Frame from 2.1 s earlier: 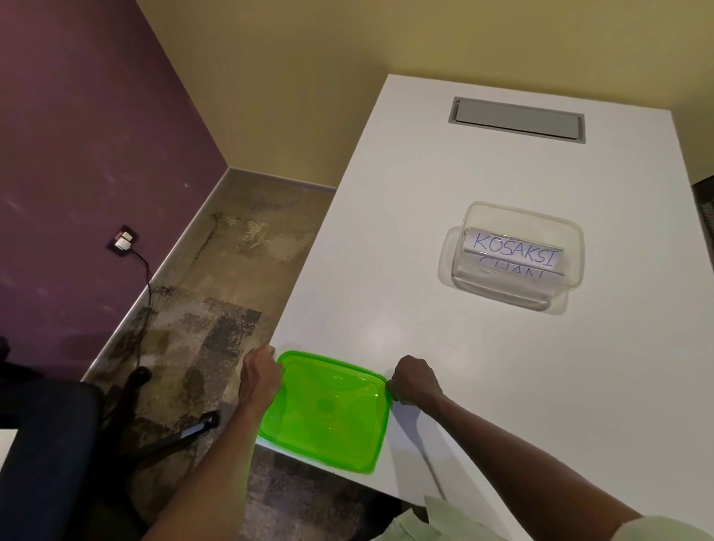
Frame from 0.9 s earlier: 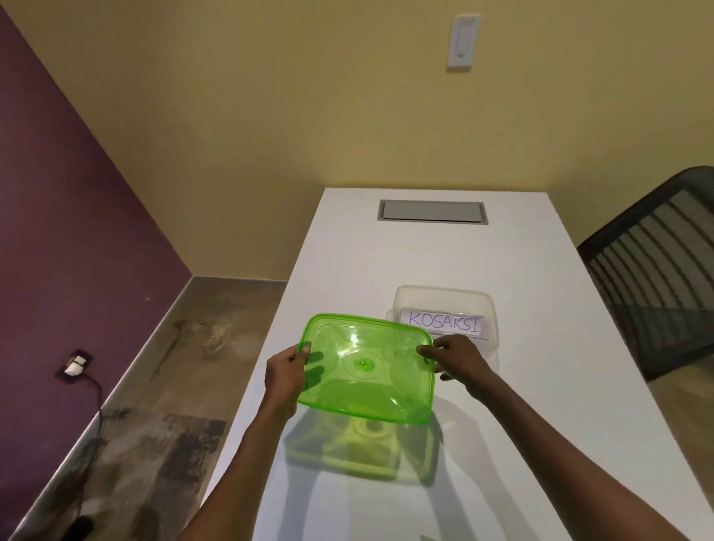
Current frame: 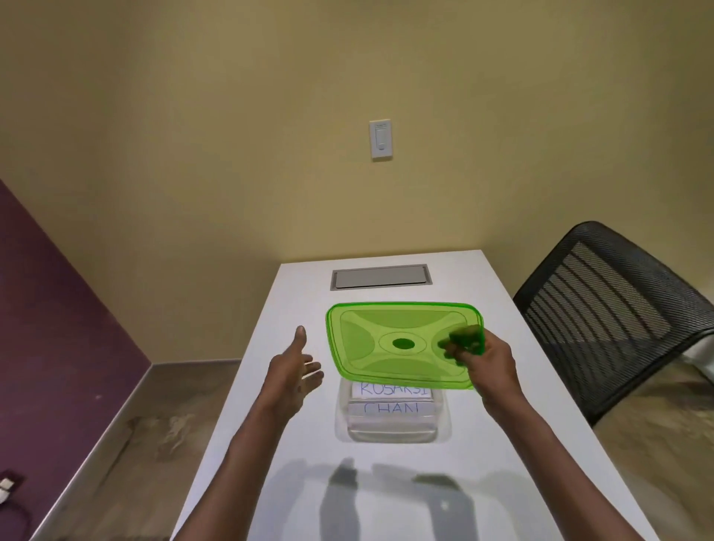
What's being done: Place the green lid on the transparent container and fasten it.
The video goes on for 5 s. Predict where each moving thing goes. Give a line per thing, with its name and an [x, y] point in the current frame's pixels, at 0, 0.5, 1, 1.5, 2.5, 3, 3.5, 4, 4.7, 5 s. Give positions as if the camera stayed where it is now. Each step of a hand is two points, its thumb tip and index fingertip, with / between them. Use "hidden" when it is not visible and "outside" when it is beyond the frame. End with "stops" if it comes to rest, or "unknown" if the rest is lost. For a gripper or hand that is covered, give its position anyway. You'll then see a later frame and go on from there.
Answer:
green plastic lid: [404, 345] [396, 360] [386, 349] [389, 342] [394, 359] [390, 377] stops
left hand: [305, 331]/[315, 359] [329, 363]/[343, 385] [323, 368]/[324, 371] [324, 353]/[330, 346] [345, 367]/[348, 360] [343, 387]/[348, 383] [341, 387]/[343, 380] [341, 392]/[344, 382] [343, 399]/[341, 382] [356, 394]/[352, 366]
right hand: [446, 349]/[451, 338] [443, 351]/[442, 351] [466, 337]/[468, 315] [446, 327]/[442, 327] [435, 366]/[447, 355] [433, 385]/[446, 387] [430, 384]/[436, 387] [433, 392]/[438, 382] [430, 406]/[441, 375] [431, 407]/[440, 375]

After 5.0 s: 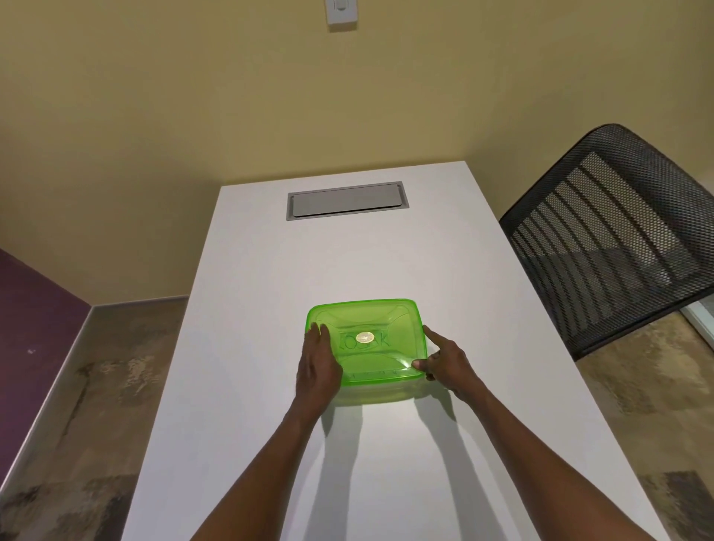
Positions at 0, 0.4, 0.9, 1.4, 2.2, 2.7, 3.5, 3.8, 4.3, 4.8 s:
left hand: [325, 362]/[318, 327] [388, 370]/[365, 320] [387, 369]/[364, 320] [387, 369]/[365, 319] [378, 355]/[328, 323] [309, 314]/[318, 328] [307, 314]/[310, 321] [308, 315]/[310, 321] [317, 315]/[315, 333] [316, 376]/[318, 374]
right hand: [414, 368]/[423, 328] [411, 363]/[421, 329] [403, 299]/[416, 316] [406, 303]/[421, 309] [314, 306]/[321, 309] [313, 309]/[329, 311] [318, 310]/[331, 306] [318, 310]/[330, 307] [319, 314]/[326, 302] [331, 384]/[324, 384]

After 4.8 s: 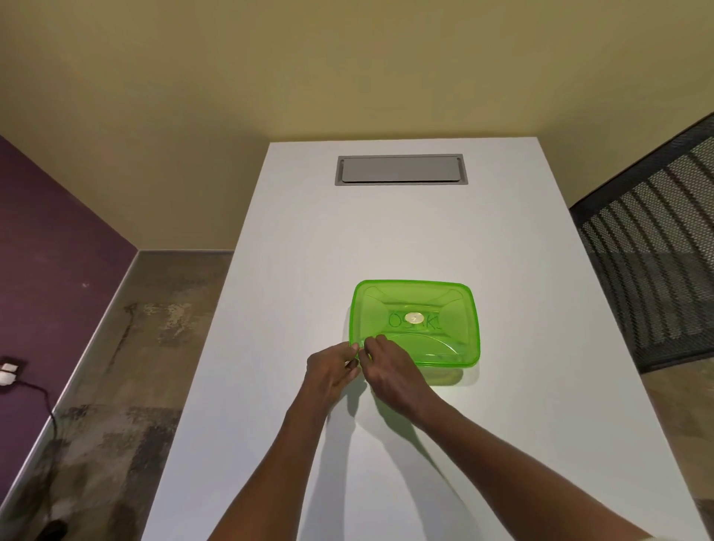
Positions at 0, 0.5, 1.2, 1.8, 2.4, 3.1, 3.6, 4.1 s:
left hand: [359, 351]/[361, 349] [350, 353]/[352, 348] [426, 348]/[415, 321] [459, 356]/[442, 330] [460, 322]/[446, 286] [457, 328]/[449, 291] [409, 305]/[396, 283] [404, 314]/[388, 285]
right hand: [376, 362]/[368, 360] [369, 369]/[368, 372] [464, 350]/[464, 347] [469, 352]/[481, 359] [468, 299]/[482, 315] [459, 282]/[477, 289] [440, 296]/[455, 277] [421, 315]/[441, 288]

